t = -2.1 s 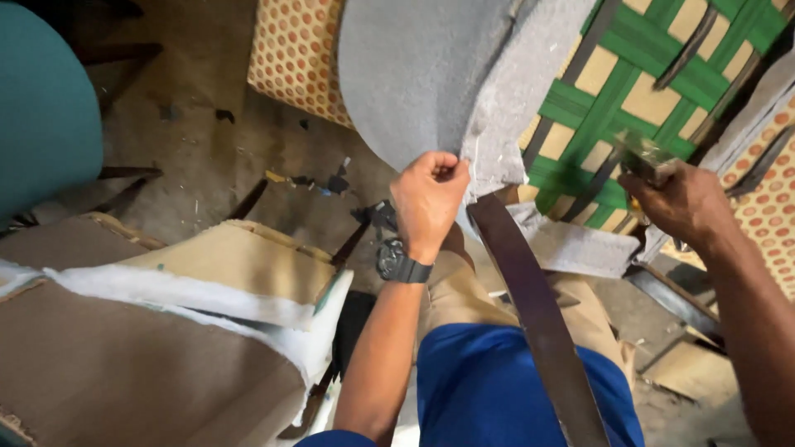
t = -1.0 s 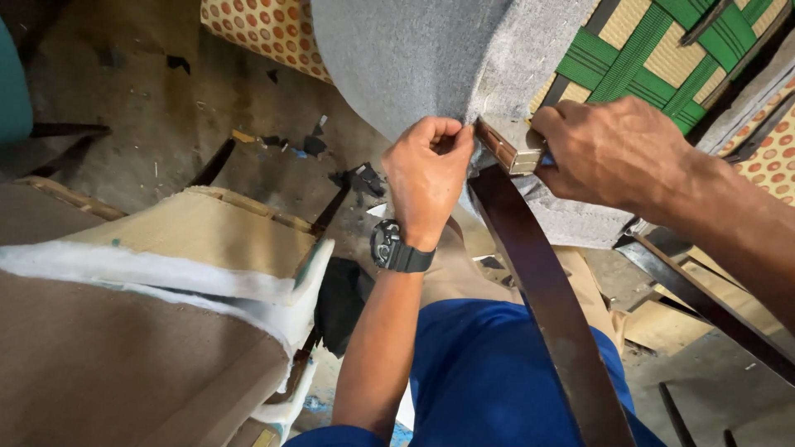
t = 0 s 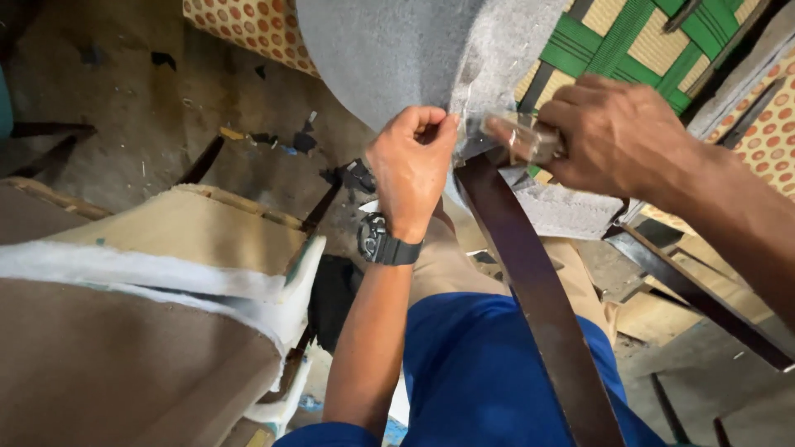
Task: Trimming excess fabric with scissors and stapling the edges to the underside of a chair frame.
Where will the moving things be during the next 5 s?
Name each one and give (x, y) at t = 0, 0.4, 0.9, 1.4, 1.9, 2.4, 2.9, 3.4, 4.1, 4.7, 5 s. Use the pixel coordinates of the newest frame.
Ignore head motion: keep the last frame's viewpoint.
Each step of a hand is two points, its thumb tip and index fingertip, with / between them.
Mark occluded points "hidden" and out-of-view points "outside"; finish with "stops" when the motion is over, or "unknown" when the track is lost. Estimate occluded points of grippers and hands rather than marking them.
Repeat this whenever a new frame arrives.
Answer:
metal staple gun: (522, 138) (500, 159) (520, 152) (614, 119) (614, 117) (573, 99) (520, 84) (517, 79) (532, 83) (511, 110) (506, 105)
left hand: (453, 119)/(445, 124) (452, 119)/(445, 127) (454, 118)/(447, 123) (462, 101)/(449, 91) (469, 73)/(468, 90) (467, 75)/(463, 88) (463, 71)/(461, 86) (461, 70)/(460, 83) (461, 67)/(460, 81) (466, 65)/(461, 77) (464, 63)/(462, 74)
right hand: (531, 143)/(560, 139) (534, 158)/(538, 139) (548, 158)/(550, 149) (596, 147)/(620, 155) (594, 137)/(623, 145) (571, 130)/(602, 125) (538, 102)/(559, 73) (525, 94)/(556, 76) (533, 116)/(549, 98) (547, 120)/(553, 112) (533, 122)/(542, 111)

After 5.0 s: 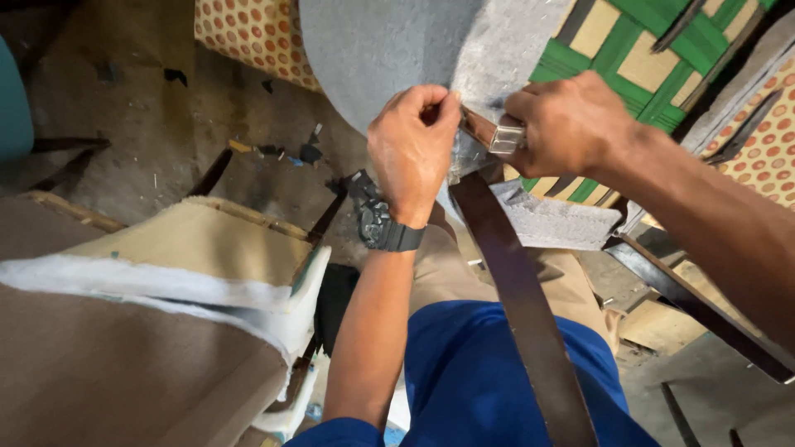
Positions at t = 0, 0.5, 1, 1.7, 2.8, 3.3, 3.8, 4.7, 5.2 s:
metal staple gun: (494, 132) (655, 132) (653, 139) (658, 131) (537, 64) (536, 55) (570, 51) (526, 53) (541, 65)
left hand: (452, 98)/(450, 107) (464, 83)/(459, 88) (481, 36)/(479, 45) (482, 38)/(478, 55) (479, 36)/(475, 55) (477, 35)/(477, 48) (472, 36)/(477, 29) (467, 32)/(475, 33) (469, 30)/(475, 34)
right hand: (520, 148)/(529, 137) (627, 148)/(638, 167) (620, 150)/(646, 179) (630, 147)/(641, 168) (548, 77)/(577, 84) (534, 71)/(574, 65) (555, 80)/(608, 92) (538, 78)/(567, 72) (516, 83)/(573, 87)

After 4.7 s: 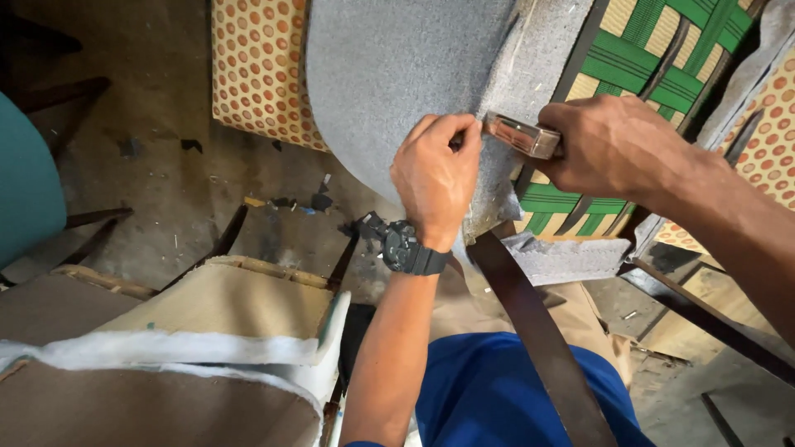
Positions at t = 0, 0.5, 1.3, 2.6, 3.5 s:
metal staple gun: (524, 137) (540, 147) (513, 158) (648, 201) (663, 174)
left hand: (472, 128)/(479, 129) (473, 126)/(479, 130) (476, 124)/(477, 131) (500, 76)/(498, 77) (493, 78)/(485, 77)
right hand: (538, 158)/(563, 149) (520, 164)/(571, 163) (527, 176)/(553, 166) (630, 210)/(647, 236) (642, 181)/(647, 188)

